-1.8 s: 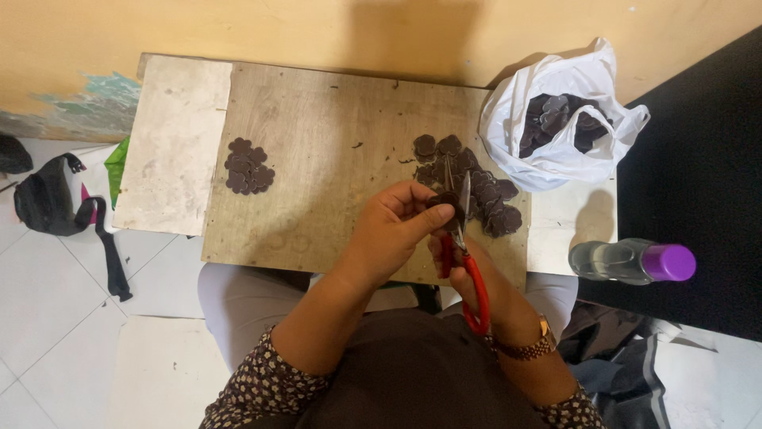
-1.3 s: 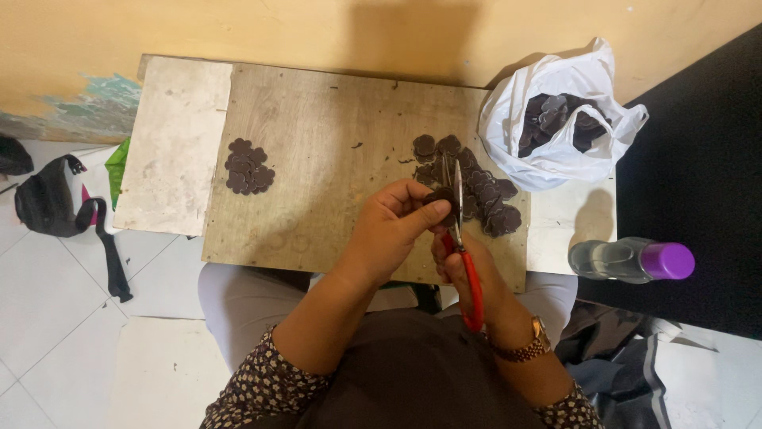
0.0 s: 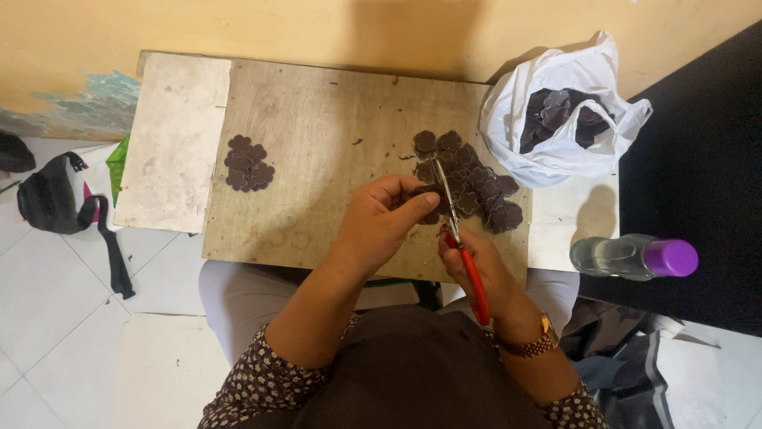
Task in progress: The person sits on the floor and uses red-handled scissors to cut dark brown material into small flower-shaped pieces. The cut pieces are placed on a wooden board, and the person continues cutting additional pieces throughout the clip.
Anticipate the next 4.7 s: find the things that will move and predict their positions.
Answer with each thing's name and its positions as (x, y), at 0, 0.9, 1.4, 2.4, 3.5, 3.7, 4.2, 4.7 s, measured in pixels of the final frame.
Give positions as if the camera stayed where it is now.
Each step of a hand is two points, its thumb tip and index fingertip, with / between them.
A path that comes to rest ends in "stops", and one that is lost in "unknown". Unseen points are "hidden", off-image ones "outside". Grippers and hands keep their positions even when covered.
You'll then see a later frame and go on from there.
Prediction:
dark brown flower-shaped piece: (430, 204) (423, 202) (419, 205) (414, 207) (410, 197) stops
left hand: (431, 198)/(435, 197) (423, 195)/(429, 193) (424, 203)/(426, 205) (423, 208)/(428, 207) (417, 200)/(423, 199) stops

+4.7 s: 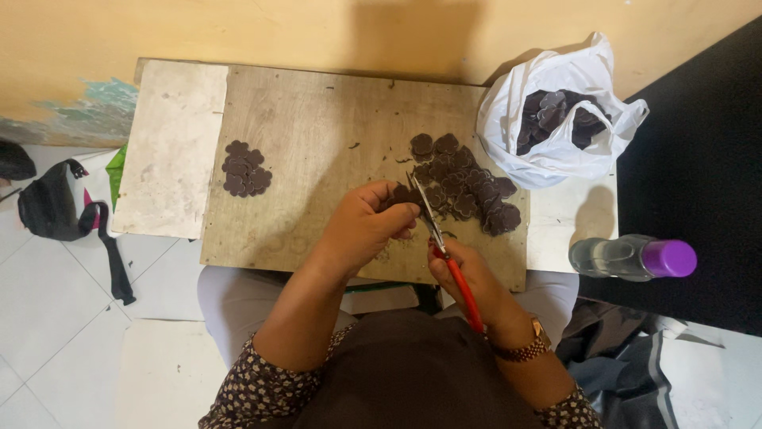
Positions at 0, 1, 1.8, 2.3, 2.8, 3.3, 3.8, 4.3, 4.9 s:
left hand: (413, 208)/(417, 206) (418, 213)/(422, 215) (416, 209)/(419, 215) (417, 211)/(417, 220) (419, 211)/(417, 218) (422, 216)/(423, 222) (420, 211)/(429, 222) (418, 211)/(426, 220) (420, 213)/(421, 209)
right hand: (432, 262)/(436, 270) (439, 266)/(436, 271) (438, 269)/(439, 274) (438, 266)/(435, 274) (441, 272)/(431, 272) (441, 285)/(427, 279) (450, 284)/(428, 270) (441, 279)/(426, 269) (438, 279)/(424, 267)

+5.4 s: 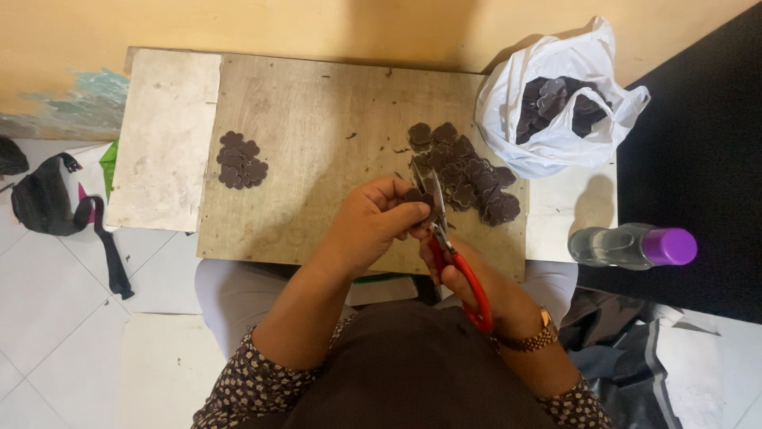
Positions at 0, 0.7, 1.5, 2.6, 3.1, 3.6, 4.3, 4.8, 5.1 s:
dark brown flower-shaped piece: (418, 204) (410, 206) (412, 209) (425, 210) (435, 217) (431, 217) (431, 218) (426, 218) (423, 218)
right hand: (452, 273)/(421, 255) (445, 279)/(424, 263) (443, 280)/(420, 256) (449, 279)/(424, 263) (445, 273)/(421, 254) (443, 270)/(427, 257) (443, 267)/(425, 256) (441, 265)/(434, 262) (440, 262)/(438, 264)

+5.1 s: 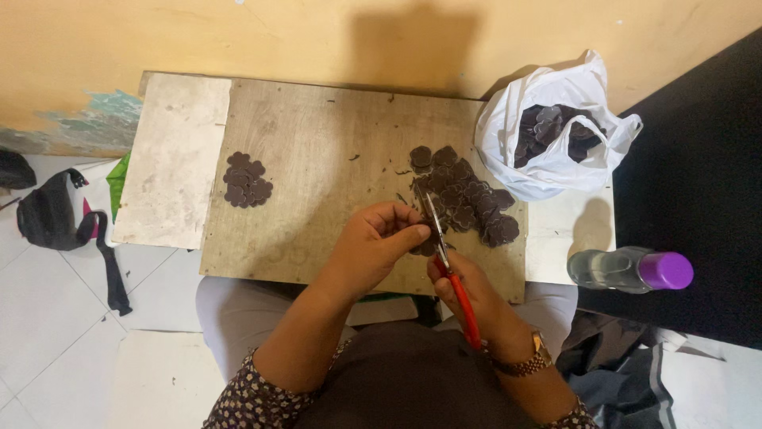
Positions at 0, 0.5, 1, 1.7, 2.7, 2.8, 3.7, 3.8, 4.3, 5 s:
red-handled scissors: (444, 260) (444, 258) (446, 259) (444, 260) (467, 235) (466, 235) (470, 228) (471, 229) (472, 233) (505, 243)
dark brown flower-shaped piece: (424, 238) (421, 239) (421, 240) (417, 241) (406, 223) (404, 226) (268, 171) stops
left hand: (423, 231)/(425, 230) (420, 228)/(424, 227) (422, 229)/(426, 229) (419, 230)/(420, 231) (398, 216)/(408, 203) (396, 220)/(405, 202) (296, 163)/(247, 138) (303, 169)/(249, 146) (393, 264)/(358, 195) (466, 244)/(455, 177)
right hand: (440, 282)/(438, 284) (442, 286)/(439, 283) (447, 295)/(431, 278) (443, 283)/(442, 289) (455, 242)/(449, 256) (454, 233)/(446, 252) (451, 223)/(448, 242) (451, 223)/(449, 244) (449, 223)/(446, 244) (481, 229)/(476, 245)

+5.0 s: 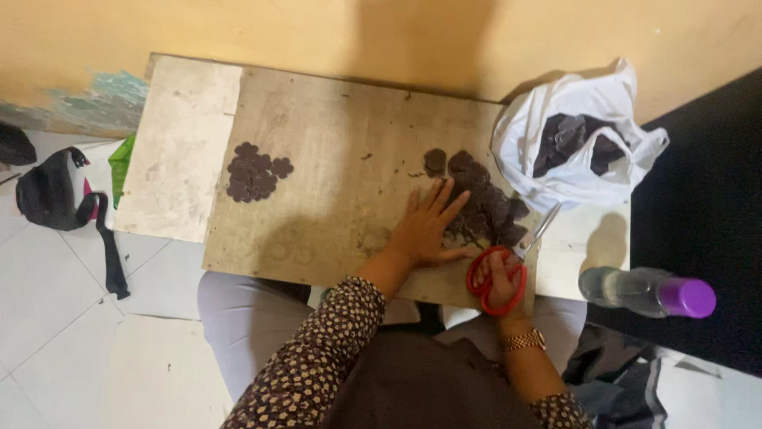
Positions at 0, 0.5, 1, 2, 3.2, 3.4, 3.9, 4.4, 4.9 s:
red-handled scissors: (517, 254) (519, 252) (520, 254) (515, 256) (574, 209) (569, 210) (575, 220) (580, 227) (591, 236)
dark brown rounded piece: (435, 160) (435, 160) (442, 178) (460, 212) (470, 214) (471, 212) (476, 209) (480, 227) (479, 217)
left hand: (476, 252)/(469, 182) (452, 158)/(429, 130) (451, 178)/(449, 156) (475, 212)/(471, 199) (442, 210)/(435, 187) (454, 227)/(457, 205) (464, 226)/(458, 219) (460, 238)/(468, 208) (463, 230)/(462, 207)
right hand: (493, 238)/(487, 254) (494, 238)/(486, 259) (492, 240)/(483, 259) (487, 230)/(476, 249) (491, 230)/(519, 225) (489, 229)/(517, 227) (496, 230)/(518, 236) (496, 236)/(522, 235) (509, 242)/(526, 244)

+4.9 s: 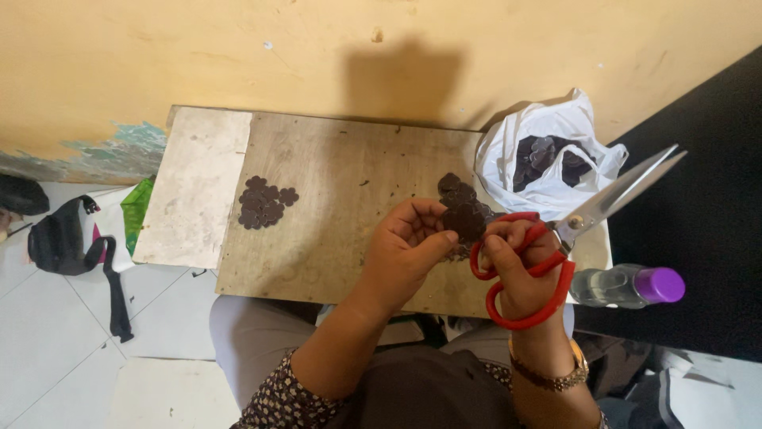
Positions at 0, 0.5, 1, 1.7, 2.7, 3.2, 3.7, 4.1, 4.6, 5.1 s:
red-handled scissors: (563, 232) (557, 233) (491, 242) (478, 255) (476, 256) (474, 258) (470, 265) (467, 263) (460, 257) (460, 256)
dark brown rounded piece: (464, 220) (469, 228) (447, 208) (466, 197) (464, 206) (458, 210) (448, 212) (445, 212) stops
left hand: (452, 234)/(450, 215) (432, 227)/(446, 211) (440, 216)/(440, 194) (455, 205)/(446, 198) (462, 215)/(446, 219) (455, 217)/(440, 218) (444, 218)/(430, 219) (439, 219)/(426, 218) stops
right hand: (494, 244)/(509, 245) (488, 244)/(506, 244) (451, 261)/(454, 251) (441, 285)/(448, 257) (451, 275)/(446, 266) (454, 280)/(447, 277) (449, 283)/(448, 281) stops

